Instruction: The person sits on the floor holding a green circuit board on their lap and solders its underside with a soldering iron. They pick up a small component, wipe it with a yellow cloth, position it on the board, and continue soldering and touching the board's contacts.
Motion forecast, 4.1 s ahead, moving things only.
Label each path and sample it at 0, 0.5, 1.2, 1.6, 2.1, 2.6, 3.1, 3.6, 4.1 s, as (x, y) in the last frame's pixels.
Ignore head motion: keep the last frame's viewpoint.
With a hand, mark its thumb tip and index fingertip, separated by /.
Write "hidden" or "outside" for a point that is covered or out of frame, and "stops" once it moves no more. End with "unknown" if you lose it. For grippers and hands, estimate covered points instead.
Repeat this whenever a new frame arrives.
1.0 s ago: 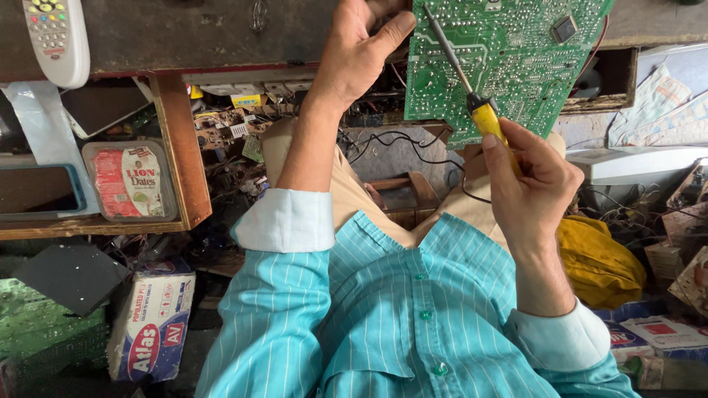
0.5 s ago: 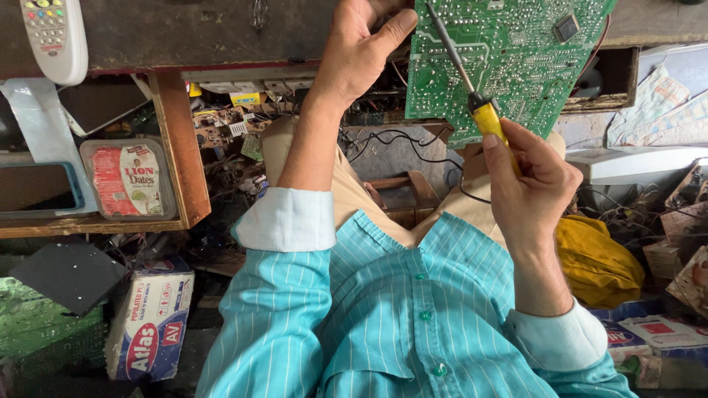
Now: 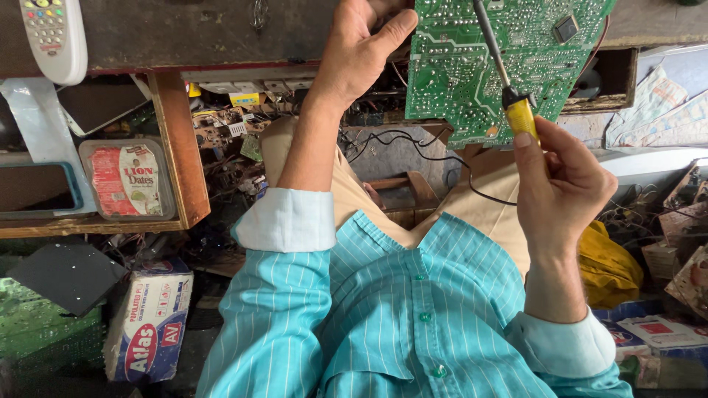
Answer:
yellow-handled soldering iron: (515, 103) (494, 107) (574, 13) (619, 2) (539, 135) (495, 111) (488, 102) (493, 104) (486, 107)
left hand: (415, 19)/(421, 9) (415, 17)/(421, 5) (415, 15)/(416, 6) (409, 9)/outside (417, 18)/(428, 13) (416, 18)/outside (419, 18)/outside stops
right hand: (525, 134)/(537, 119) (509, 136)/(521, 119) (572, 49)/(585, 23) (603, 35)/(625, 5) (545, 169)/(570, 149) (507, 152)/(527, 128) (499, 142)/(516, 118) (500, 145)/(518, 123) (496, 146)/(513, 124)

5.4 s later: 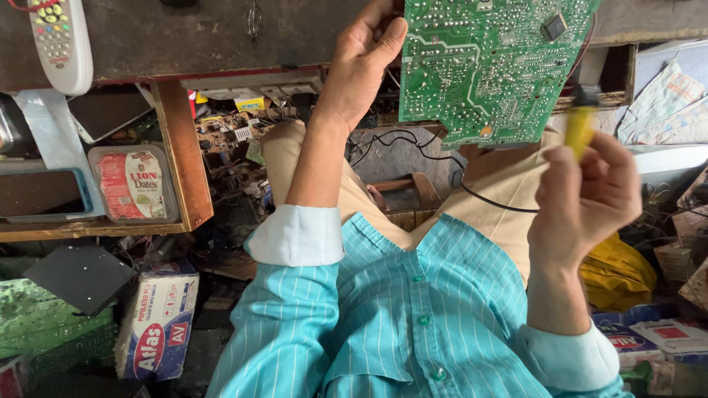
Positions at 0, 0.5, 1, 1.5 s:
green circuit board: (491, 53) (489, 54) (498, 37) (493, 40)
yellow-handled soldering iron: (583, 105) (524, 166) hidden hidden
right hand: (564, 147)/(581, 134) (506, 181)/(512, 168) (474, 105)/(476, 96) (473, 98)/(476, 89)

